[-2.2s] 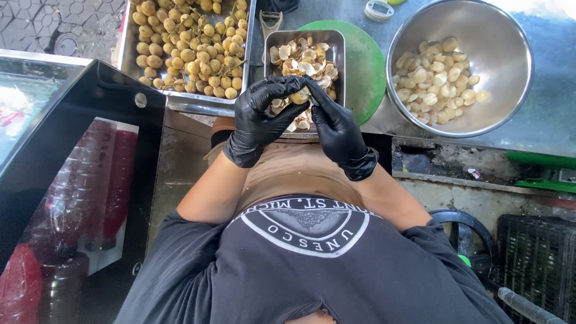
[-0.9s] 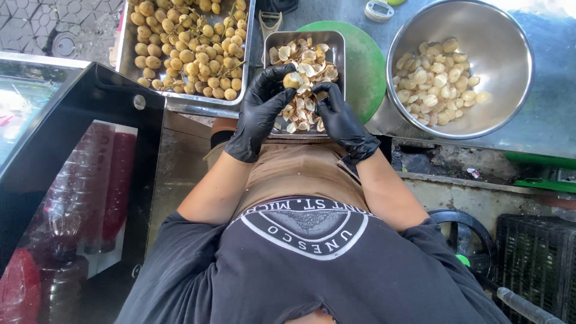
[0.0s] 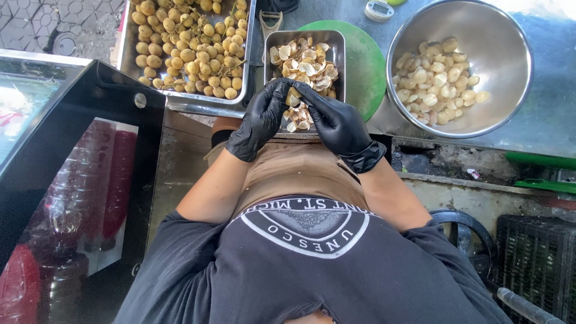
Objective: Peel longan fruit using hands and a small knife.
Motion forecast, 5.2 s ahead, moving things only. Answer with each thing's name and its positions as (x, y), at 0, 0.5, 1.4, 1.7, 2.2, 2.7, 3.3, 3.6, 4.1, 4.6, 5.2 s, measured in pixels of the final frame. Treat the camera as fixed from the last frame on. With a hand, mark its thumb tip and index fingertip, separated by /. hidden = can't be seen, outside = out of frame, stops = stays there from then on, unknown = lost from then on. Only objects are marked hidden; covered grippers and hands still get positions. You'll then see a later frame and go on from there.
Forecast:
longan fruit: (292, 96) (298, 100) (293, 97) (296, 93) (292, 117) (287, 101) (284, 109) (305, 92) (301, 94) (288, 82) (283, 86)
left hand: (284, 88)/(295, 83) (292, 91)/(302, 91) (288, 103)/(296, 88) (293, 102)/(297, 83) (285, 111)/(298, 107) (280, 91)/(300, 103) (283, 93)/(297, 105) (299, 101)/(302, 86) (291, 95)/(301, 82) (295, 92)/(298, 77) (285, 95)/(294, 81)
right hand: (312, 114)/(301, 85) (314, 107)/(309, 86) (322, 107)/(313, 82) (312, 113)/(306, 83) (320, 101)/(315, 81) (306, 110)/(302, 81) (305, 116)/(298, 96) (312, 98)/(306, 78) (320, 91)/(315, 73) (315, 97)/(311, 78) (330, 84)/(327, 67)

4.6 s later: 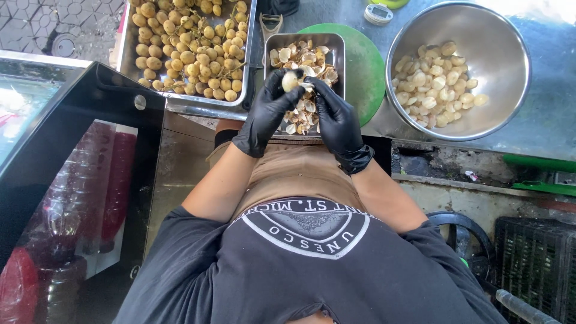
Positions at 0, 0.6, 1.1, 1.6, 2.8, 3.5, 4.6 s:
longan fruit: (290, 82) (285, 86) (289, 88) (293, 92) (290, 93) (298, 91) (296, 95)
left hand: (296, 92)/(300, 77) (287, 95)/(296, 81) (294, 102)/(292, 84) (296, 103)/(294, 87) (294, 105)/(295, 82) (299, 105)/(298, 83) (287, 101)/(301, 88)
right hand: (317, 98)/(313, 79) (331, 85)/(328, 67) (317, 100)/(312, 76) (311, 106)/(303, 79) (314, 99)/(309, 72) (309, 102)/(303, 83) (309, 102)/(303, 87)

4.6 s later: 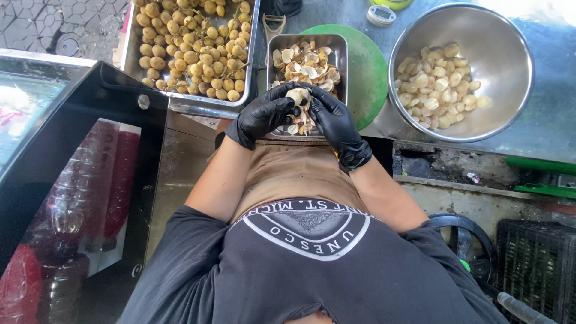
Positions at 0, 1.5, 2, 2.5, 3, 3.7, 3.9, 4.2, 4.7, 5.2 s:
longan fruit: (297, 96) (297, 82) (301, 86) (295, 82) (293, 86) (316, 81) (340, 91) (364, 93) (399, 92) hidden
small yellow-handled knife: (335, 151) (330, 140) (328, 138) (332, 141) (336, 146) (348, 143) (358, 134) (372, 137) (403, 128) (458, 110)
left hand: (288, 101)/(302, 89) (301, 95)/(299, 72) (303, 95)/(300, 71) (286, 81)/(299, 71) (295, 91)/(298, 74) (311, 87)/(318, 66) (334, 93)/(340, 75) (361, 99)/(367, 82) (398, 93)/(403, 82) (431, 69)/(442, 46)
right hand: (311, 103)/(305, 88) (318, 95)/(310, 72) (314, 97)/(307, 79) (316, 97)/(309, 84) (323, 88)/(318, 72) (347, 129)/(338, 113) (357, 122)/(354, 93) (368, 118)/(370, 88) (404, 104)/(412, 84) (467, 94)/(471, 76)

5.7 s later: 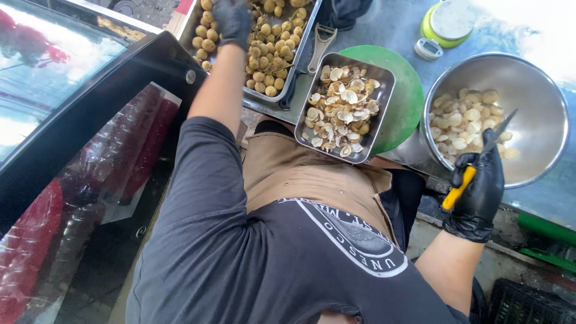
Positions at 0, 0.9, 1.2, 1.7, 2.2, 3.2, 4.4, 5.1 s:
small yellow-handled knife: (473, 167) (370, 137) (355, 144) (364, 191) (387, 206) (395, 203) (406, 214) (394, 176)
smartphone: hidden hidden hidden hidden hidden (348, 195) (365, 196) hidden
left hand: outside (225, 35)/(215, 22) (226, 39)/(215, 26) (300, 99)/(300, 80) (350, 198)/(347, 183) (354, 182)/(355, 179) (347, 178)/(349, 176) (253, 7)/(257, 4)
right hand: (490, 151)/(487, 129) (364, 139)/(369, 111) (346, 148)/(353, 122) (351, 200)/(349, 190) (371, 212)/(371, 202) (361, 199)/(363, 188) (375, 212)/(384, 202) (393, 161)/(377, 155)

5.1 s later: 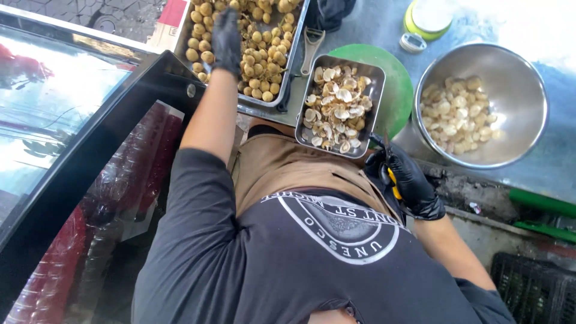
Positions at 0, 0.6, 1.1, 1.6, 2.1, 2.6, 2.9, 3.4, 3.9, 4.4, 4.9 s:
small yellow-handled knife: (390, 169) (406, 188) (385, 160) (394, 167) (385, 168) (381, 156) (392, 122) (377, 124) (382, 137) (379, 118) (391, 149)
longan fruit: hidden hidden hidden hidden hidden (312, 21) (366, 93) (368, 109) (365, 119) (371, 124) (356, 118)
left hand: (240, 16)/(243, 13) (224, 20)/(200, 4) (241, 21)/(235, 12) (213, 26)/(211, 26) (217, 44)/(205, 25) (305, 30)/(307, 1) (356, 98)/(366, 72) (362, 120)/(367, 96) (360, 130)/(365, 105) (366, 133)/(370, 112) (352, 111)/(366, 102)
right hand: (387, 154)/(372, 150) (400, 174)/(395, 152) (381, 146)/(368, 131) (388, 164)/(387, 134) (381, 159)/(367, 138) (381, 143)/(371, 123) (387, 135)/(395, 105) (379, 140)/(390, 111) (378, 151)/(383, 119) (383, 136)/(386, 127) (395, 116)/(393, 105)

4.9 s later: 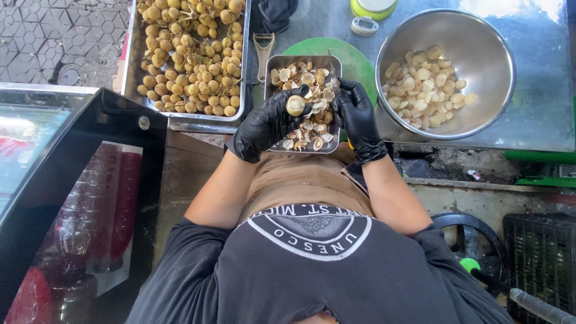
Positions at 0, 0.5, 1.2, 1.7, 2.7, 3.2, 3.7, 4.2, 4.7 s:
small yellow-handled knife: (343, 126) (323, 135) (315, 125) (315, 119) (327, 129) (333, 133) (322, 118) (311, 103) (325, 140)
longan fruit: (295, 105) (279, 83) (295, 92) (291, 92) (306, 101) (301, 101) (290, 97) (289, 99) (297, 100)
left hand: (287, 100)/(302, 87) (273, 92)/(278, 68) (293, 100)/(296, 75) (291, 100)/(290, 77) (306, 111)/(302, 92) (289, 93)/(310, 86) (287, 105)/(294, 86) (286, 108)/(285, 84) (292, 106)/(302, 91)
right hand: (337, 93)/(332, 82) (318, 117)/(305, 104) (309, 122)/(300, 107) (315, 122)/(304, 103) (319, 104)/(323, 104) (324, 107)/(322, 103) (321, 108)/(321, 107) (308, 106)/(307, 92) (313, 103)/(311, 102)

